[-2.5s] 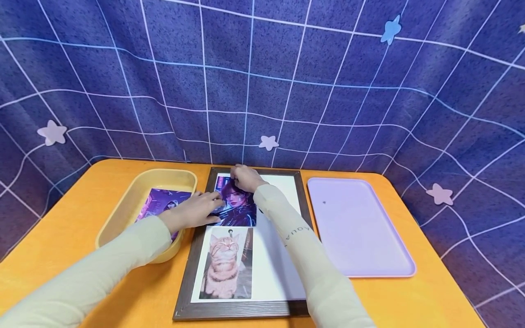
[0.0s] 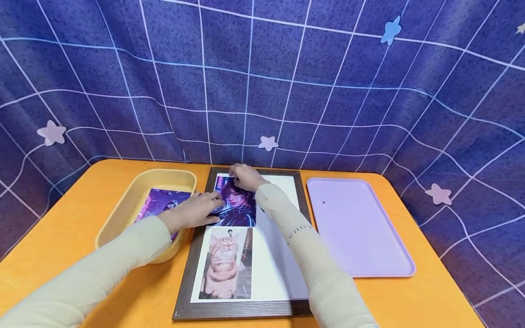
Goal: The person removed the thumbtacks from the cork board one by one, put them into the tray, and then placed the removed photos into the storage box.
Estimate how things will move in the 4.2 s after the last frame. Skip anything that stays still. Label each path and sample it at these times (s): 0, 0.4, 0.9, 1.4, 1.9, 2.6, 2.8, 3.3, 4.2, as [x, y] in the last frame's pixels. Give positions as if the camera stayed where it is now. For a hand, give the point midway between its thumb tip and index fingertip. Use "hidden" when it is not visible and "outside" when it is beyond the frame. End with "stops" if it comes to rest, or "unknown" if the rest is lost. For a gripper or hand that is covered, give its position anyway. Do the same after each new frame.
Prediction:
small dark thumbtack: hidden [238, 178] [242, 176] [253, 178] [270, 179] [299, 178] [306, 180] [318, 184] [322, 189]
right hand: [227, 178] [229, 177] [233, 176] [243, 177] [260, 178] [293, 177] [300, 178] [311, 186] [317, 190]

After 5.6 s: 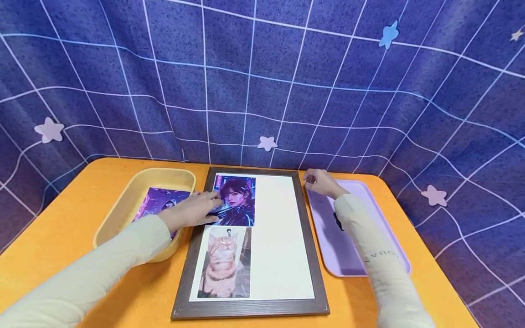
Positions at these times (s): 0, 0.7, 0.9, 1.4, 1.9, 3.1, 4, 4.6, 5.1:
right hand: [299, 182] [275, 182] [268, 183] [256, 182] [251, 179] [244, 180] stops

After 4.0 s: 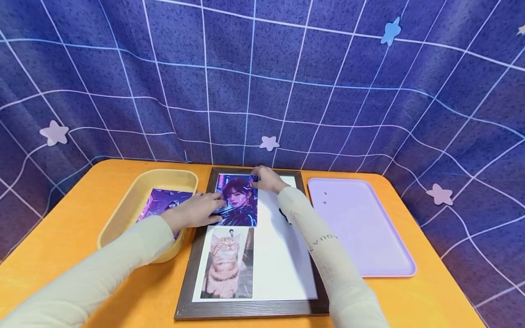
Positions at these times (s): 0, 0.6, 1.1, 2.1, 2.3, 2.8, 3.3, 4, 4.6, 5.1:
purple neon woman close-up portrait photo: [236, 200] [235, 200] [236, 200] [236, 198] [236, 198] [237, 198] [238, 197] [237, 193] [235, 188] [224, 185]
left hand: [219, 212] [209, 200] [185, 197] [131, 190] [124, 190] [117, 201] [117, 205] stops
right hand: [245, 180] [246, 179] [248, 178] [250, 177] [250, 177] [251, 176] [252, 175] [251, 168] [249, 163] [239, 158]

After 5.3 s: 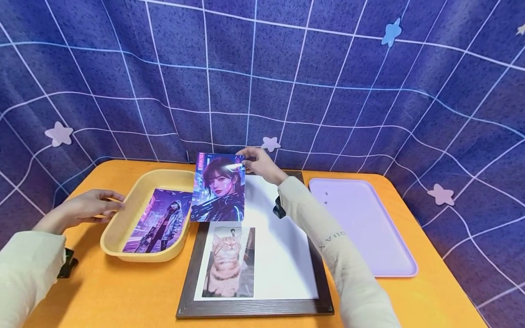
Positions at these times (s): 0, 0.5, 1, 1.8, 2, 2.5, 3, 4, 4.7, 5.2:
purple neon woman close-up portrait photo: [219, 187] [197, 195] [175, 200] [159, 204] [158, 207] [161, 213] [160, 215] [162, 221] stops
left hand: [121, 205] [121, 205] [121, 205] [120, 204] [120, 204] [120, 205] [121, 205] [120, 205] [125, 188] [155, 188]
right hand: [234, 159] [212, 163] [195, 167] [182, 175] [181, 176] [178, 180] [179, 180] [194, 179] [215, 187] [226, 199]

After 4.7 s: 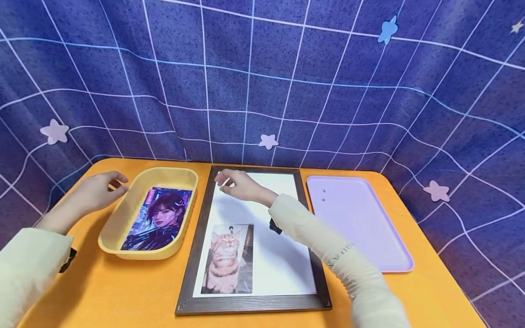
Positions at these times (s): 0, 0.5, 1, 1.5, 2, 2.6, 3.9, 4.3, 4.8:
left hand: [122, 185] [153, 186] [178, 199] [195, 213] [206, 233] [215, 252] [215, 261] stops
right hand: [213, 185] [224, 197] [228, 206] [226, 215] [224, 224] [224, 229] stops

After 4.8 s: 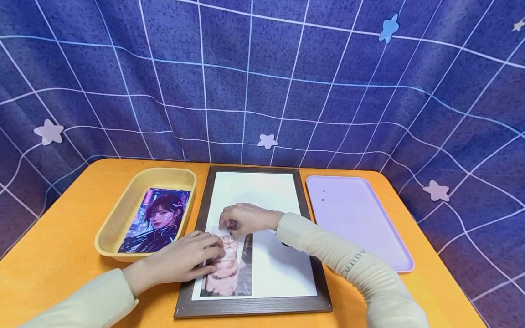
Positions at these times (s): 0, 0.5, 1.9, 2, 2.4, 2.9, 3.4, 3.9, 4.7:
small dark thumbtack: [229, 230] [229, 230] [237, 215] [240, 214] [256, 204] [279, 193] [298, 189] [313, 189] [317, 193]
right hand: [222, 230] [221, 230] [228, 218] [231, 216] [247, 205] [269, 194] [290, 190] [306, 190] [311, 194]

